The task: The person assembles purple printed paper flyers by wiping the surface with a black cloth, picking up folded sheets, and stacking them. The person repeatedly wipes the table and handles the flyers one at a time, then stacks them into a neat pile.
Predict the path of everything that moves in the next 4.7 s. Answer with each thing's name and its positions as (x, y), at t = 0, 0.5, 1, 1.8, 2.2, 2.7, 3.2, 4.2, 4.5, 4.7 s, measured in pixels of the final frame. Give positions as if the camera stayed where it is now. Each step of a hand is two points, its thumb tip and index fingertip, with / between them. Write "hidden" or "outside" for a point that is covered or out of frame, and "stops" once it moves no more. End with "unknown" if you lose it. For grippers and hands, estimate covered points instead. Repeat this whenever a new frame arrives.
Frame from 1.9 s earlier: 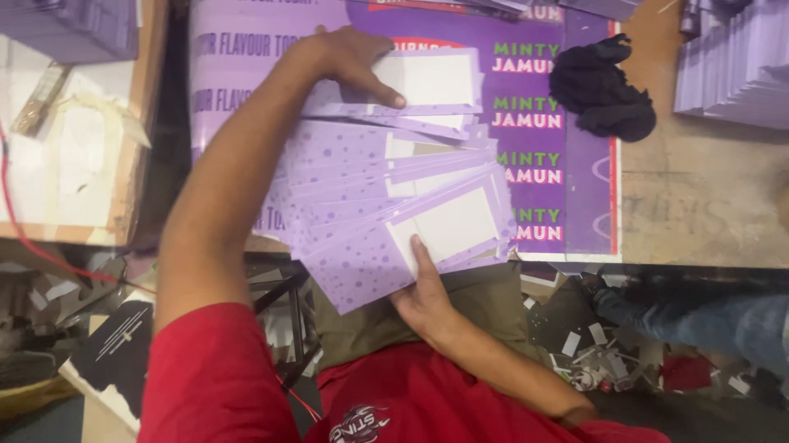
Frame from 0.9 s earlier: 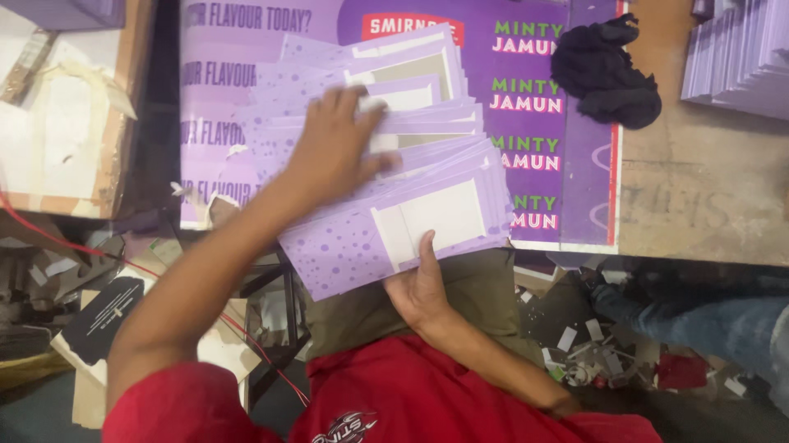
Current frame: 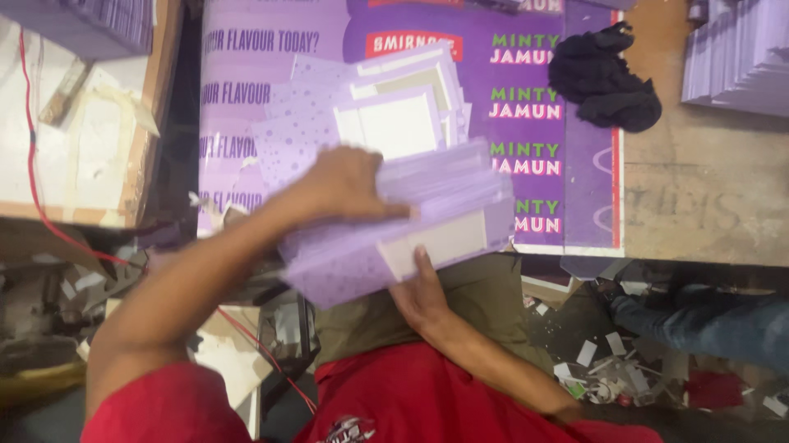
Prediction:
thick stack of purple flyers: (397, 224) (414, 264) (610, 253) (666, 220) (645, 218) (649, 215) (643, 209) (637, 198) (627, 189) (604, 174)
left hand: (408, 224)/(371, 182) (402, 298)/(412, 236) (555, 305)/(630, 234) (619, 243)/(685, 172) (614, 245)/(674, 181) (542, 158)/(523, 106) (510, 127)/(556, 131) (550, 130)/(553, 115) (587, 110)/(539, 102) (559, 95)/(516, 68)
right hand: (422, 253)/(398, 241) (436, 265)/(407, 242) (560, 260)/(554, 228) (680, 287)/(762, 243) (670, 275)/(767, 227) (667, 267)/(740, 221) (676, 273)/(735, 224) (714, 228)/(730, 201) (709, 175)/(702, 177) (702, 161)/(754, 153)

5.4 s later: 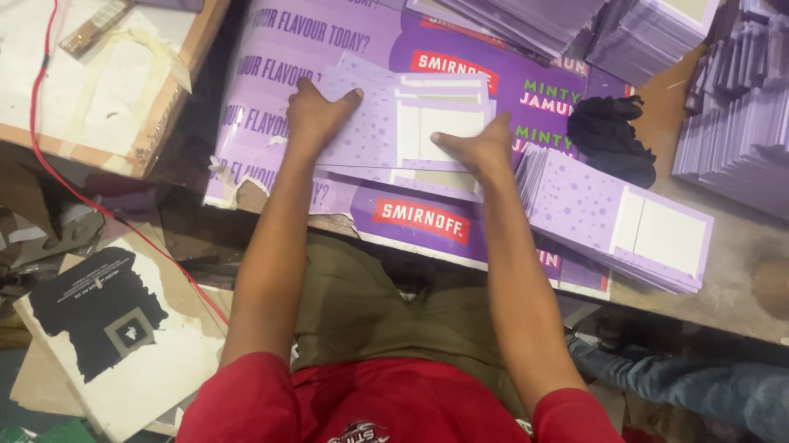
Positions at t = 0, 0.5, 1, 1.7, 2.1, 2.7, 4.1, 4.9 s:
smaller stack of purple flyers: (401, 129) (402, 125) (396, 118) (394, 146) (396, 161) (398, 155) (385, 121) (434, 144)
left hand: (358, 99)/(309, 89) (356, 93)/(336, 87) (336, 136)/(296, 74) (312, 177)/(299, 119) (322, 154)/(313, 137) (320, 150)/(316, 130) (414, 168)/(396, 136) (426, 160)/(418, 152)
right hand: (434, 139)/(499, 120) (443, 128)/(483, 125) (445, 143)/(513, 101) (450, 176)/(494, 126) (485, 154)/(484, 135) (486, 146)/(491, 128) (431, 174)/(455, 123) (453, 167)/(468, 156)

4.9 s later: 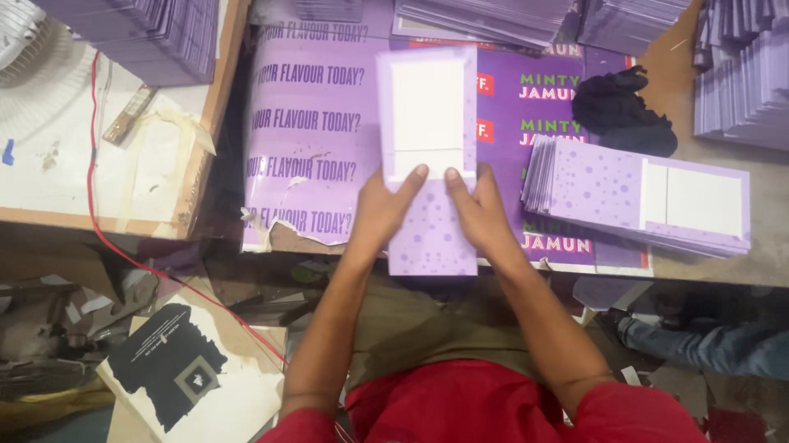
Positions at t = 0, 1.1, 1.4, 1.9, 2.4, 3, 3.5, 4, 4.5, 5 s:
smaller stack of purple flyers: (429, 160) (424, 197) (436, 199) (443, 200) (432, 192) (610, 196) (627, 192) (634, 166) stops
purple dotted flyer with white panel: hidden hidden hidden hidden hidden hidden (714, 203) (641, 230) (388, 186) (371, 170)
left hand: (422, 176)/(414, 171) (401, 196)/(387, 175) (418, 189)/(402, 177) (431, 178)/(417, 185) (450, 179)/(437, 165) (695, 209)/(712, 177) (685, 255)/(788, 167) (588, 286)/(747, 227) (351, 200)/(311, 176) (353, 156)/(348, 135)
right hand: (450, 177)/(463, 163) (457, 218)/(469, 190) (453, 218)/(471, 186) (447, 230)/(478, 193) (447, 233)/(478, 196) (638, 250)/(629, 260) (635, 254)/(639, 257) (748, 334)/(667, 283) (447, 249)/(434, 237) (393, 149)/(398, 129)

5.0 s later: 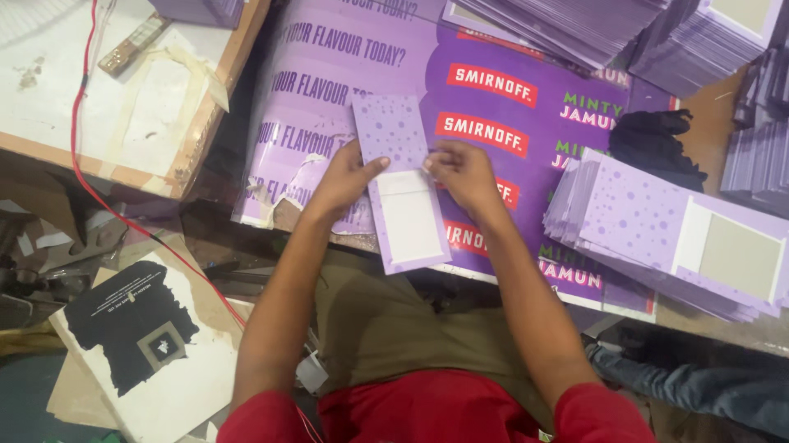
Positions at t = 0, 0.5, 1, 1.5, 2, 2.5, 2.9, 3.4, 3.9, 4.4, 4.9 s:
purple dotted flyer with white panel: (401, 182) (400, 171) (401, 166) (400, 171) (408, 182) (415, 197) (405, 179) (405, 187) (414, 188) (418, 192) (412, 196)
left hand: (386, 165)/(385, 140) (382, 169)/(374, 140) (381, 164)/(381, 143) (384, 166)/(377, 143) (388, 164)/(383, 151) (371, 170)/(381, 165) (384, 151)/(384, 122) (387, 131)/(387, 122) (397, 138)/(384, 114) (411, 142)/(396, 121) (404, 147)/(390, 118)
right hand: (429, 166)/(437, 145) (420, 173)/(430, 144) (423, 163)/(417, 154) (418, 162)/(421, 147) (419, 166)/(421, 153) (430, 168)/(422, 153) (419, 140)/(421, 118) (420, 140)/(416, 126) (425, 145)/(423, 127) (431, 145)/(424, 136) (431, 151)/(422, 136)

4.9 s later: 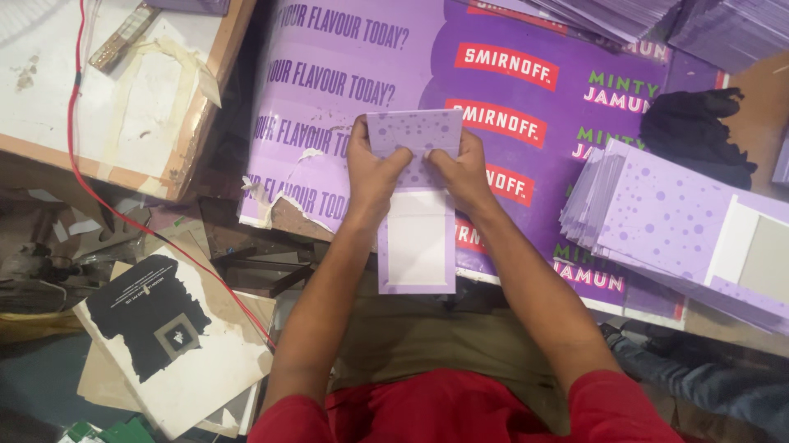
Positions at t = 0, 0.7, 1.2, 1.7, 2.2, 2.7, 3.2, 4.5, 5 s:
purple dotted flyer with white panel: (415, 197) (419, 196) (417, 191) (417, 200) (414, 203) (403, 208) (403, 207) (415, 211) (400, 196)
left hand: (406, 145)/(390, 113) (415, 149)/(404, 121) (386, 146)/(391, 128) (384, 150)/(393, 131) (356, 150)/(361, 117) (365, 147)/(363, 126) (364, 145)/(354, 122) (374, 141)/(371, 125) (356, 113)/(362, 109)
right hand: (437, 147)/(427, 130) (434, 149)/(430, 136) (456, 144)/(439, 125) (440, 145)/(430, 134) (451, 143)/(429, 120) (443, 146)/(424, 120) (433, 145)/(418, 125) (441, 128)/(433, 123) (414, 139)/(409, 115)

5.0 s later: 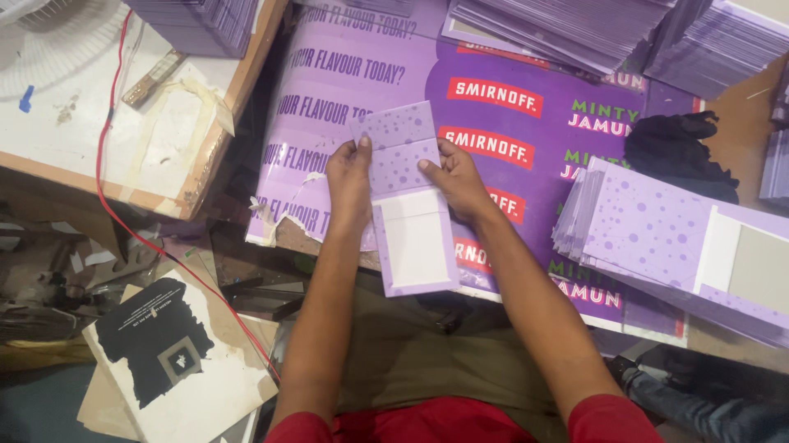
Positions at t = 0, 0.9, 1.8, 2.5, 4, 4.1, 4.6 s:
purple dotted flyer with white panel: (406, 198) (342, 158) stops
purple dotted flyer with grey panel: (698, 247) (698, 247) (454, 192) (422, 156) (422, 168) stops
left hand: (369, 142)/(375, 140) (494, 133)/(477, 121) (408, 112)/(412, 93) (402, 153)/(401, 139) (411, 158)/(398, 133) (414, 161)/(400, 132) (410, 161)/(392, 133)
right hand: (420, 164)/(416, 144) (429, 156)/(437, 141) (469, 131)/(429, 141) (436, 147)/(433, 127) (439, 161)/(434, 139) (432, 164)/(432, 142) (439, 162)/(436, 144)

